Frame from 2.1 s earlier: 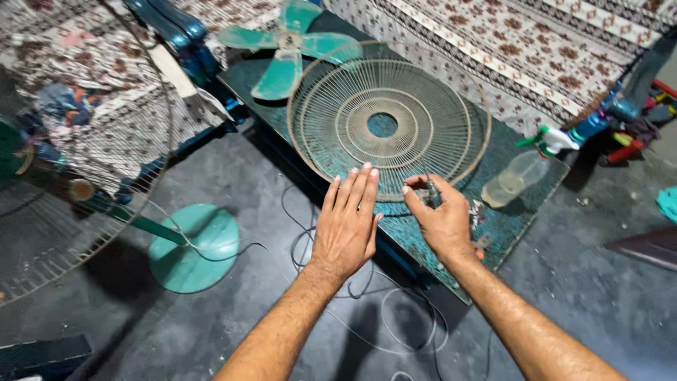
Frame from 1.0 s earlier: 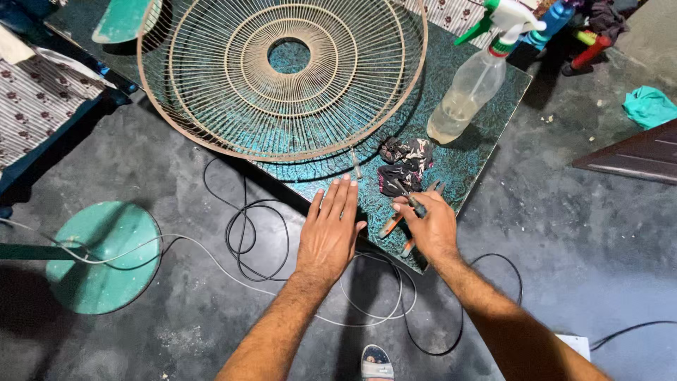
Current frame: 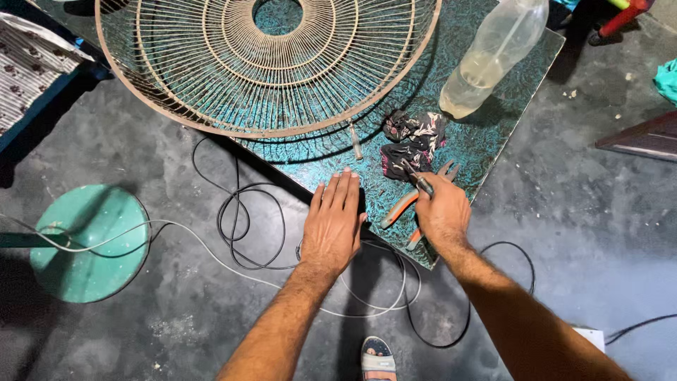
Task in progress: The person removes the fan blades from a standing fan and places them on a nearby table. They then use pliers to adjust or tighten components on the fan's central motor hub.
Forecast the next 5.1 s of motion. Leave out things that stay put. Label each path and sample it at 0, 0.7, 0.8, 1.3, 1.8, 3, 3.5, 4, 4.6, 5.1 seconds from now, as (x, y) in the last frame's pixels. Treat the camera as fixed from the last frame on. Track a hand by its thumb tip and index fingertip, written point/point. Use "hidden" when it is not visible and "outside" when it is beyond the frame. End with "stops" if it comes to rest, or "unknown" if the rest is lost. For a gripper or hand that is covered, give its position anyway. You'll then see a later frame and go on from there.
small screwdriver: (419, 181) (406, 185) (404, 186) (392, 192) (411, 171) (398, 175) (399, 179) (398, 179) (368, 188) (167, 192)
left hand: (364, 215)/(353, 175) (362, 222)/(375, 184) (362, 222)/(375, 184) (357, 223)/(370, 185) (354, 230)/(370, 187) (355, 237)/(368, 190) (354, 236)/(369, 192) (354, 237)/(369, 191) (335, 209)/(321, 171) (141, 246)/(80, 195)
right hand: (422, 190)/(418, 176) (410, 193)/(403, 175) (410, 196)/(404, 179) (399, 199)/(393, 182) (411, 184)/(404, 179) (393, 185)/(388, 182) (392, 191)/(387, 183) (391, 188)/(383, 180) (349, 183)/(359, 183) (178, 200)/(180, 192)

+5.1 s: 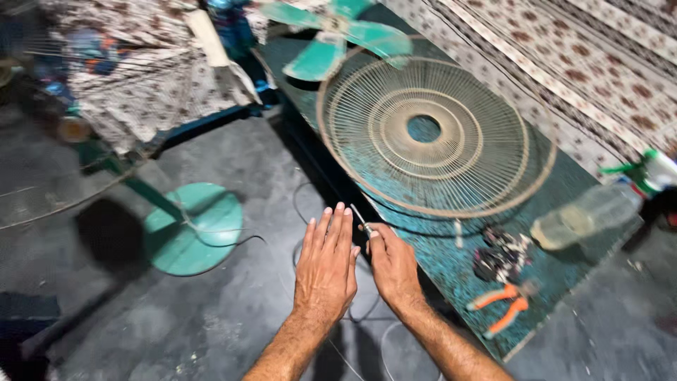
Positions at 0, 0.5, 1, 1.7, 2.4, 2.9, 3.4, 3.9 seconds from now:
small screwdriver: (365, 225) (230, 214) (108, 200) (37, 170) (29, 126) (20, 94) (51, 93) (41, 93)
left hand: (355, 250)/(346, 210) (218, 243)/(195, 203) (93, 239)/(53, 198) (20, 201)/outside (22, 152)/outside (39, 124)/outside (49, 118)/outside (43, 122)/outside
right hand: (375, 232)/(367, 228) (236, 219)/(234, 216) (107, 210)/(121, 213) (32, 180)/(54, 183) (27, 126)/(41, 129) (26, 99)/(35, 101) (60, 97)/(67, 95) (48, 102)/(54, 97)

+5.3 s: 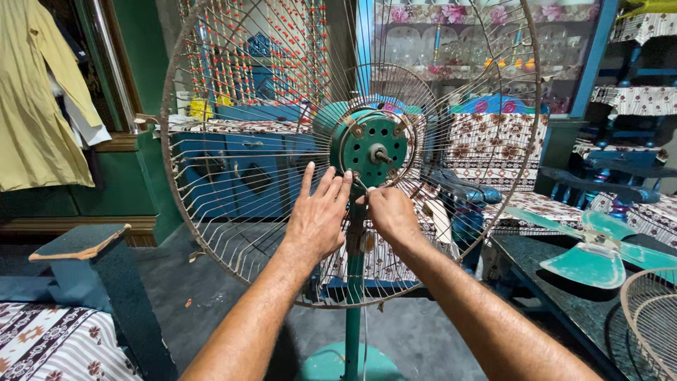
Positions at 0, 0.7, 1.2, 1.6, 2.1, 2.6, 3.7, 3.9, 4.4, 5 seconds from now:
left hand: (335, 225)/(346, 172) (338, 227)/(348, 171) (336, 220)/(347, 169) (332, 218)/(346, 169) (332, 218)/(349, 169) (331, 217)/(350, 169) (328, 209)/(334, 161) (334, 202)/(335, 160) (346, 187)/(336, 166) (338, 176)/(335, 175)

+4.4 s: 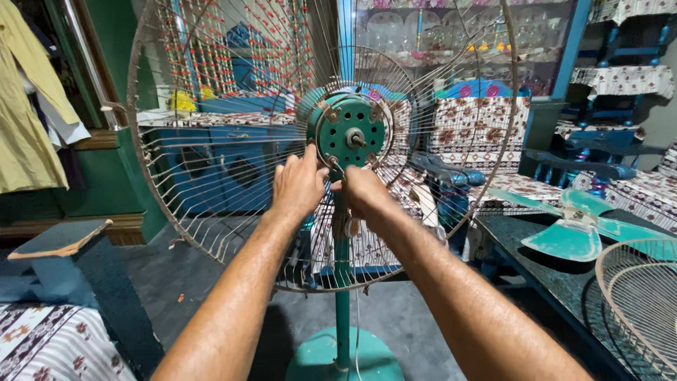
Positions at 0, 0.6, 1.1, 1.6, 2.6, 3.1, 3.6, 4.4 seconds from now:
left hand: (325, 172)/(315, 152) (317, 162)/(314, 161) stops

